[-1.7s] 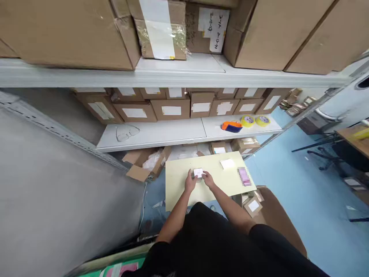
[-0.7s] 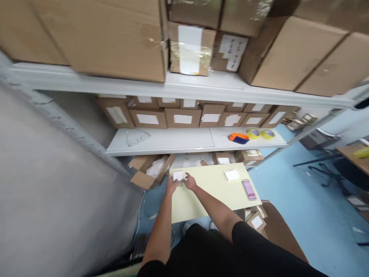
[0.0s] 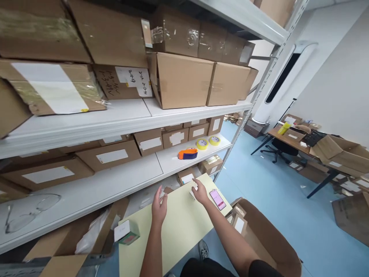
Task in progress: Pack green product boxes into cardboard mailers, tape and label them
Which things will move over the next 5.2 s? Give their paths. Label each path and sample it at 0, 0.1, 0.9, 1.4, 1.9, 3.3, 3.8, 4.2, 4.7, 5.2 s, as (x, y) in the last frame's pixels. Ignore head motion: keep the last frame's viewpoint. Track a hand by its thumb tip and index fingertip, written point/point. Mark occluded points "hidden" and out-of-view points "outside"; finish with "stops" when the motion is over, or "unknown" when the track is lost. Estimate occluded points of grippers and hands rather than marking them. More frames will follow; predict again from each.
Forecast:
orange and blue tape dispenser: (187, 154) (187, 154) (186, 156) (182, 175) (202, 210) (213, 211) stops
left hand: (165, 193)/(162, 185) (170, 188)/(169, 181) (172, 213)/(166, 209) (166, 227)/(162, 221) (170, 246)/(168, 241) unknown
right hand: (193, 188)/(191, 179) (197, 180)/(195, 171) (192, 158)/(190, 154) (187, 181)/(186, 178) (209, 213)/(207, 210) outside unknown

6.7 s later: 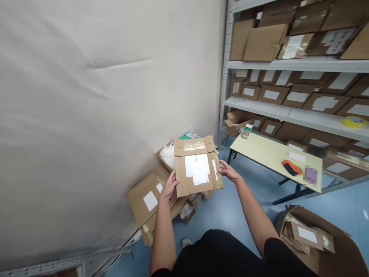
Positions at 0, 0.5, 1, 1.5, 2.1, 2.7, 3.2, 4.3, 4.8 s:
cardboard mailer box with white label: (197, 166) (239, 156) (258, 142) (262, 138) (260, 141) (270, 138) (265, 138) (265, 132) (265, 135)
left hand: (180, 179)/(177, 168) (222, 161)/(222, 151) (239, 139)/(243, 135) (250, 132)/(251, 129) (259, 136)/(256, 134) (268, 123)/(264, 121) (262, 123)/(261, 120) (258, 125)/(255, 122) (260, 128)/(257, 126)
right hand: (218, 171)/(217, 161) (265, 167)/(263, 157) (276, 151)/(279, 145) (281, 145)/(282, 140) (257, 150)/(260, 142) (278, 142)/(277, 143) unknown

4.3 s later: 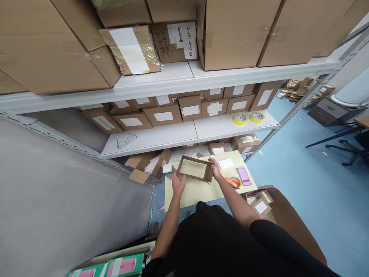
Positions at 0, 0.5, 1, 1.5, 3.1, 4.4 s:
cardboard mailer box with white label: (195, 169) (198, 174) (197, 174) (197, 175) (196, 175) (196, 181)
left hand: (183, 175)/(177, 170) (188, 180)/(183, 175) (187, 179)/(185, 175) (189, 177)/(186, 174) (189, 175)/(187, 165) (191, 184)/(188, 174)
right hand: (212, 168)/(209, 159) (212, 163)/(211, 160) (211, 171)/(210, 167) (210, 170)/(208, 167) unknown

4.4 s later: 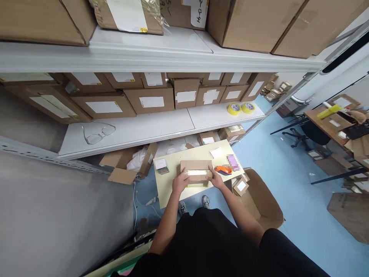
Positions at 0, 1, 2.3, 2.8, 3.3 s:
orange and blue tape dispenser: (223, 169) (216, 169) (203, 168) stops
right hand: (207, 177)/(209, 166) (224, 167)/(223, 163) (207, 175)/(205, 171) stops

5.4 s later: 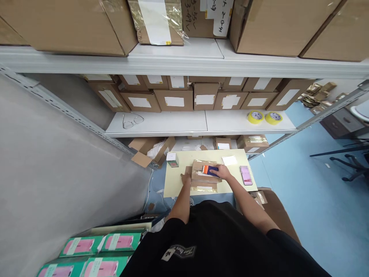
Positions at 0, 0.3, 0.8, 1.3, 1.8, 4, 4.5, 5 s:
orange and blue tape dispenser: (210, 170) (206, 170) (219, 172) (234, 173) (224, 177) (239, 180) stops
cardboard mailer box with white label: (204, 176) (202, 176) (204, 175) (204, 175) (205, 175) (205, 164) (204, 161) (206, 164)
right hand: (210, 171)/(214, 170) (205, 171)/(211, 170) (218, 173)/(224, 170) (235, 174)/(241, 172) (227, 177)/(229, 179) (222, 180)/(223, 171) (208, 167)/(206, 161) (212, 181)/(218, 166)

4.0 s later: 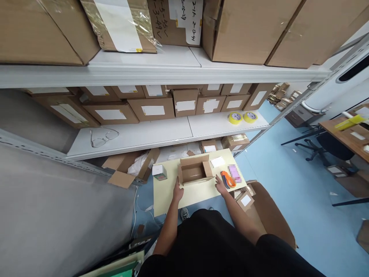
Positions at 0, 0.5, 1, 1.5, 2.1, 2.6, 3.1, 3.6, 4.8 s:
cardboard mailer box with white label: (195, 171) (194, 168) (196, 170) (198, 178) (199, 210) outside outside outside outside
right hand: (215, 184)/(214, 174) (199, 174)/(196, 168) (205, 187)/(208, 171) (206, 175)/(204, 165) (200, 191)/(193, 184) outside outside outside outside

